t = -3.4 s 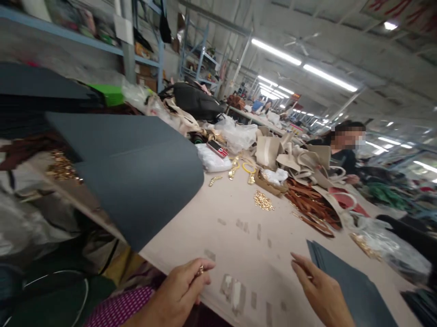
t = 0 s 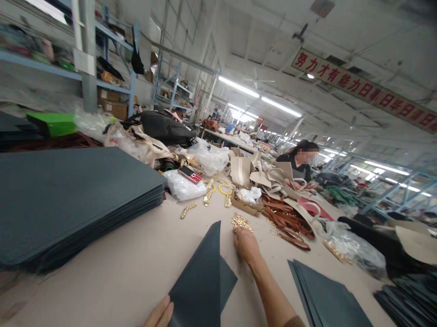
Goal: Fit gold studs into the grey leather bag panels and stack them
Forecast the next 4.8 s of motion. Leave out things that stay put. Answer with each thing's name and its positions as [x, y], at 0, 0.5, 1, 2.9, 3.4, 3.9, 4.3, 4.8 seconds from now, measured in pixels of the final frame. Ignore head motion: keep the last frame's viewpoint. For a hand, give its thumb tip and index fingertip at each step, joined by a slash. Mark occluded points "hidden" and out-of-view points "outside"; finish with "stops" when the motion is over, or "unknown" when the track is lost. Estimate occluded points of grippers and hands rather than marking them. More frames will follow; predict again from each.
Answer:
grey leather panel: hidden hidden [190, 304] [280, 317] outside [284, 318] hidden hidden
right hand: [239, 235]/[233, 233] [239, 229]/[235, 232] [180, 295]/[181, 298] [297, 300]/[289, 263] [321, 306]/[317, 296] outside outside outside

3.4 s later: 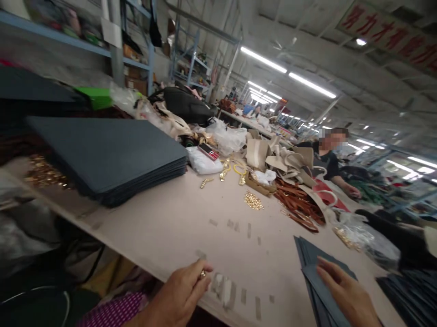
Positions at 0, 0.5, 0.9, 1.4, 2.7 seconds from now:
grey leather panel: [331, 298] [288, 256] hidden hidden hidden
left hand: [209, 276]/[213, 279] [181, 270]/[194, 269] [168, 262]/[182, 256] [156, 254]/[167, 250] [69, 210]/[95, 216]
right hand: [319, 268]/[316, 262] [184, 270]/[174, 266] [166, 260]/[155, 257] [156, 250]/[146, 249] [112, 218]/[111, 225]

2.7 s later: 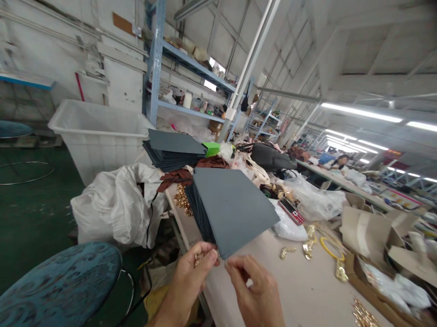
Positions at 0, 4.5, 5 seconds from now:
grey leather panel: hidden [292, 226] [233, 228]
right hand: [231, 267]/[227, 273] [310, 213]/[322, 188] [215, 208]/[220, 194]

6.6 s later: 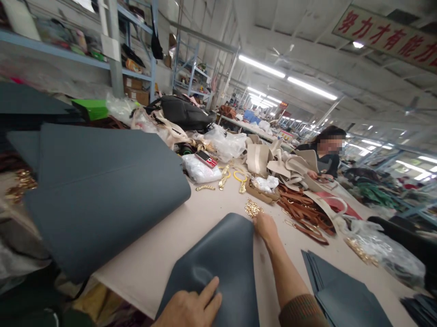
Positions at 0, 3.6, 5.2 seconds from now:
grey leather panel: [215, 272] outside hidden
grey leather panel: [113, 213] [113, 213] [158, 255]
left hand: [199, 310]/[214, 301] [242, 299]/[247, 272] [130, 320]/[154, 294]
right hand: [257, 219]/[256, 221] outside/[333, 325] [175, 260]/[179, 258]

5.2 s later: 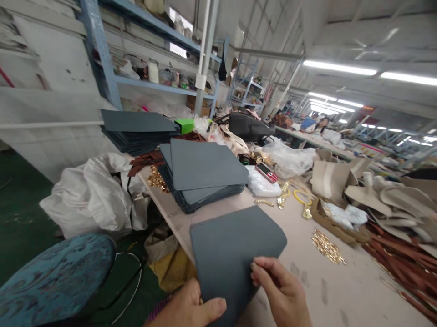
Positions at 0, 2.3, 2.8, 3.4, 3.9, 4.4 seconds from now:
grey leather panel: [234, 254] hidden hidden [256, 274] [252, 268] [251, 264]
right hand: [254, 267]/[252, 266] [334, 267]/[328, 258] [331, 257]/[324, 262] [308, 271]/[310, 280] [260, 285]/[257, 289] [259, 284]/[254, 289]

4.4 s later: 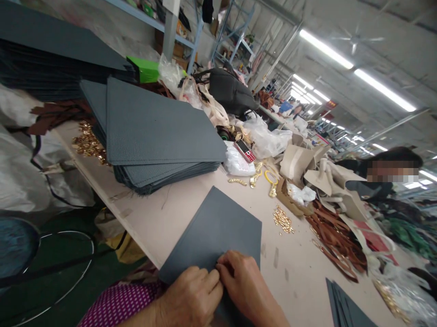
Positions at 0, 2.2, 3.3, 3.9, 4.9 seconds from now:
grey leather panel: [217, 247] hidden hidden hidden outside
grey leather panel: [158, 127] [158, 127] [158, 127] [163, 128] [191, 222]
left hand: [215, 305]/[217, 295] outside/[258, 284] [199, 283]/[206, 231] [144, 231]/[170, 220] unknown

